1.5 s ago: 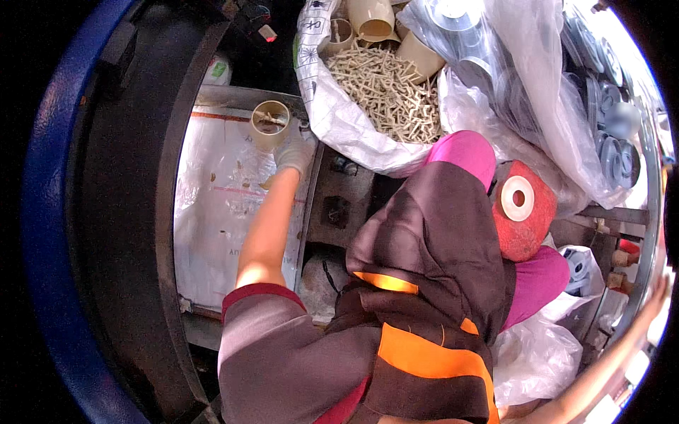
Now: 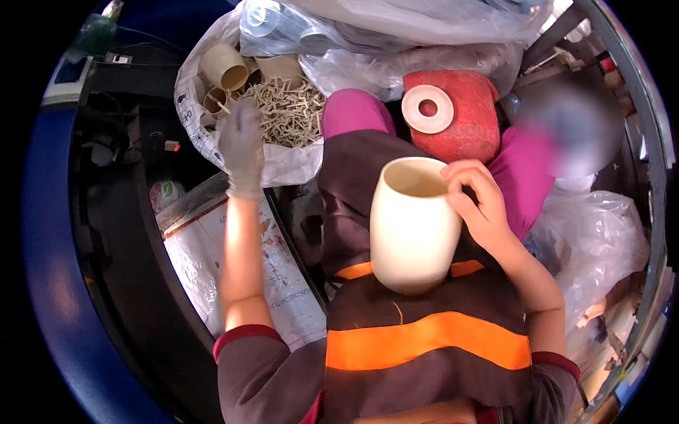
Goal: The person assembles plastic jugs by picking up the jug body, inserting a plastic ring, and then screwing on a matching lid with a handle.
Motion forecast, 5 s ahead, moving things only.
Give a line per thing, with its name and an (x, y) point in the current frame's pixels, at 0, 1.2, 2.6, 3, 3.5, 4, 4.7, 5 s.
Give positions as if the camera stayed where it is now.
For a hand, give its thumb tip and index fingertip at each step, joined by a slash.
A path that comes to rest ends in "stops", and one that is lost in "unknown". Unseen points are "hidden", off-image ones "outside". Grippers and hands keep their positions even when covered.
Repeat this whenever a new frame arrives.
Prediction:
cream plastic jug body: (415, 226) (415, 225) (437, 229) (436, 236) (439, 244) (449, 242) (462, 134) (455, 128)
blue-grey jug top with handle: hidden hidden (467, 150) (466, 165) (465, 177) (481, 182) (488, 103) (462, 89)
cream plastic ring: (428, 108) (428, 108) (428, 108) (428, 108) (428, 108) (434, 109) (491, 68) (515, 23)
left hand: (261, 99)/(257, 102) (403, 172)/(412, 167) (410, 110)/(452, 127) (448, 155)/(472, 154) (460, 193)/(468, 165) (451, 128)/(439, 87) (498, 101)/(512, 38) (537, 64)/outside
right hand: (442, 198)/(451, 188) (500, 237)/(505, 240) (523, 157)/(511, 145) (512, 177)/(505, 162) (506, 182)/(499, 173) (522, 201)/(518, 212) (501, 131)/(513, 107) (503, 136)/(516, 114)

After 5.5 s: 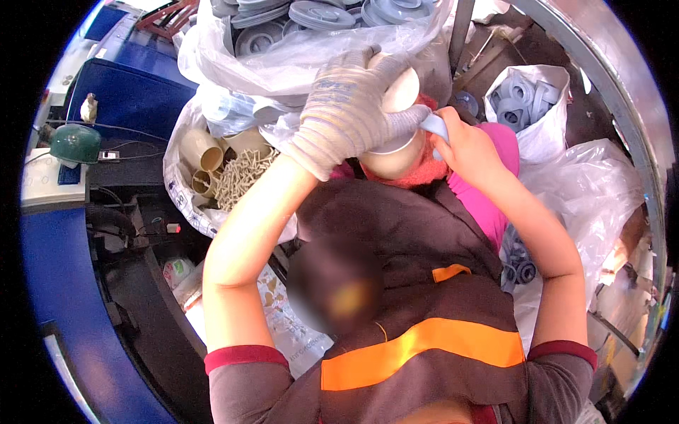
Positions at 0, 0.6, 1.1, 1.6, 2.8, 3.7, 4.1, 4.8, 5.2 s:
cream plastic jug body: (393, 160) (390, 157) (408, 153) (409, 198) (325, 150) (385, 171) (600, 54) hidden hidden
blue-grey jug top with handle: (404, 131) (389, 113) (420, 86) (376, 140) (261, 180) (291, 162) hidden hidden hidden
blue-grey round jug base: hidden hidden hidden hidden (392, 127) (471, 178) hidden hidden hidden
cream plastic ring: (395, 89) (351, 45) (329, 88) hidden hidden hidden (370, 144) stops
cream plastic jug body: hidden hidden hidden hidden hidden (229, 310) (229, 310) (268, 285) (269, 282)
left hand: (418, 108)/(405, 50) (389, 74)/(362, 22) (353, 96)/(333, 66) (372, 162)/(375, 147) (244, 171)/(266, 154) (276, 168)/(294, 144) (328, 152)/(338, 142) (263, 286)/(256, 290) (252, 301)/(254, 300)
right hand: (437, 139)/(443, 118) (439, 136)/(442, 112) (468, 113)/(465, 105) (414, 130)/(410, 127) (392, 146)/(385, 100) (446, 116)/(429, 93) unknown

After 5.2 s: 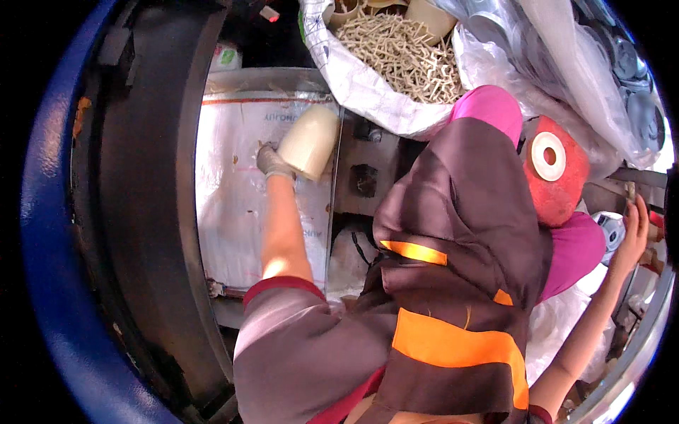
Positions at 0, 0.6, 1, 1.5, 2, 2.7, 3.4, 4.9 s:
cream plastic jug body: (309, 142) (564, 220) (570, 278) (564, 269) (540, 271) (559, 286) (575, 283) (568, 261)
blue-grey jug top with handle: hidden hidden hidden hidden hidden (546, 316) (573, 233) (548, 202)
left hand: (272, 146)/(276, 146) (468, 137)/(478, 140) (542, 256)/(544, 235) (549, 150)/(551, 122) (553, 213)/(557, 208) (571, 226)/(562, 225) (553, 223)/(554, 218) (544, 159)/(546, 185)
right hand: (634, 210)/(636, 197) (520, 267)/(583, 180) (537, 271)/(567, 232) (548, 259)/(563, 230) (501, 291)/(496, 289) (548, 320)/(544, 324) (565, 274)/(589, 229) (574, 219)/(569, 209)

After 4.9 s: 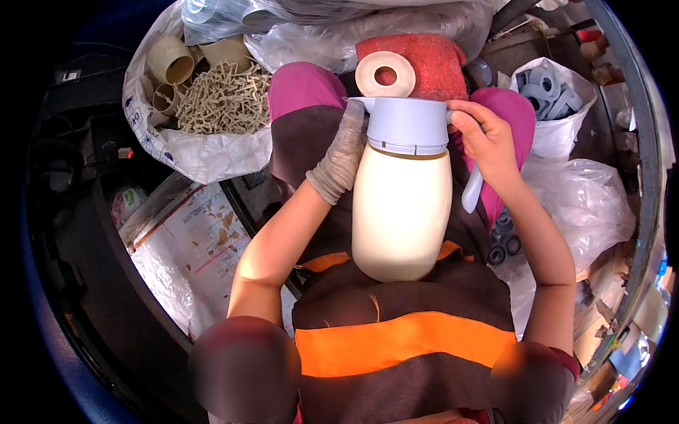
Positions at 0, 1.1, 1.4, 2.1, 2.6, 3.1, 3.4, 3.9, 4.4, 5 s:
cream plastic ring: (385, 76) (394, 75) (317, 19) outside (460, 23) (375, 91) (381, 84) (390, 74) stops
cream plastic jug body: (401, 212) (440, 225) (454, 104) (418, 88) (420, 90) (447, 158) (428, 142) (325, 106) (296, 74) (338, 69)
blue-grey jug top with handle: (408, 125) (470, 160) (491, 60) (426, 48) (468, 66) (448, 68) (383, 74) (226, 109) (212, 116) (228, 101)
blue-grey round jug base: hidden hidden hidden hidden hidden hidden hidden hidden outside (442, 60)
left hand: (348, 99)/(403, 106) (414, 87)/(402, 49) (354, 13)/outside (523, 29)/outside (486, 52)/outside (397, 65)/(389, 45) (390, 91)/(387, 77) (204, 105)/(236, 93) (196, 113)/(226, 92) (206, 90)/(235, 74)
right hand: (456, 116)/(446, 109) (526, 176)/(520, 199) (535, 111)/(522, 97) (474, 95)/(489, 77) (475, 92)/(488, 76) (511, 96)/(502, 91) (438, 43)/(432, 46) unknown

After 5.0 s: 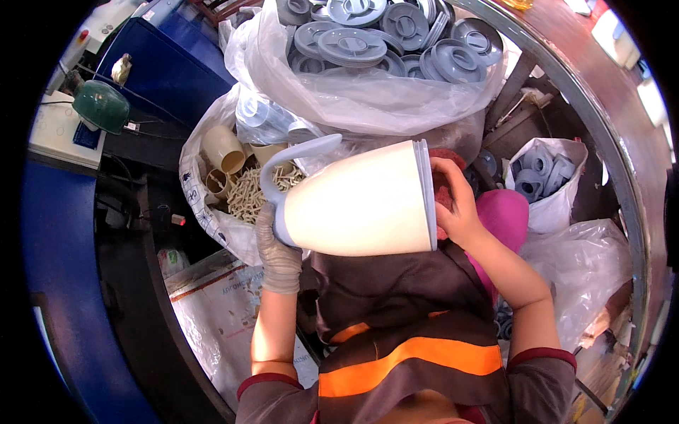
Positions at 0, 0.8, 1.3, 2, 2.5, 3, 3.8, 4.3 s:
cream plastic jug body: (359, 201) (390, 214) (396, 203) (657, 148) hidden hidden hidden hidden
blue-grey jug top with handle: (281, 216) (312, 216) (321, 206) hidden hidden hidden hidden hidden
blue-grey round jug base: (426, 195) (463, 219) (461, 206) hidden hidden hidden hidden hidden
cream plastic jug body: hidden hidden hidden hidden hidden hidden (204, 348) (272, 344)
left hand: (266, 207)/(285, 194) (303, 202)/(331, 190) (310, 194)/(331, 187) (390, 209)/(392, 206) (375, 221)/(381, 221) (329, 228)/(340, 226) (226, 299)/(204, 295) (252, 338)/(249, 342)
right hand: (426, 200)/(425, 161) (502, 138)/(466, 124) (486, 168)/(478, 136) unknown

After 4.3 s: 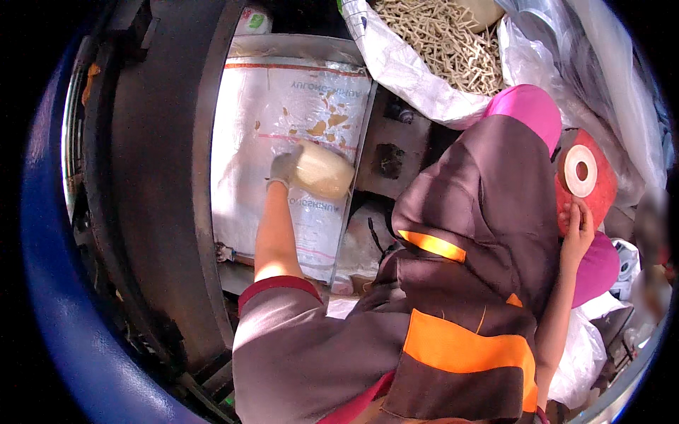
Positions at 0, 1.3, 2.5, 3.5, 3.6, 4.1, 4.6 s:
cream plastic jug body: (321, 172) (575, 298) (578, 305) (580, 286) (586, 288) (578, 303) (589, 312)
blue-grey jug top with handle: hidden hidden hidden (596, 221) (592, 226) (580, 261) (598, 279)
left hand: (300, 150)/(290, 152) (588, 166)/(571, 182) (581, 220)/(579, 223) (597, 172)/(595, 202) (600, 186)/(594, 209) (575, 283)/(589, 251) (592, 193)/(599, 151)
right hand: (577, 207)/(575, 199) (557, 294)/(577, 283) (469, 286)/(473, 288) (614, 263)/(611, 246) (610, 260)/(608, 243) (591, 293)/(598, 274) (604, 322)/(592, 314)

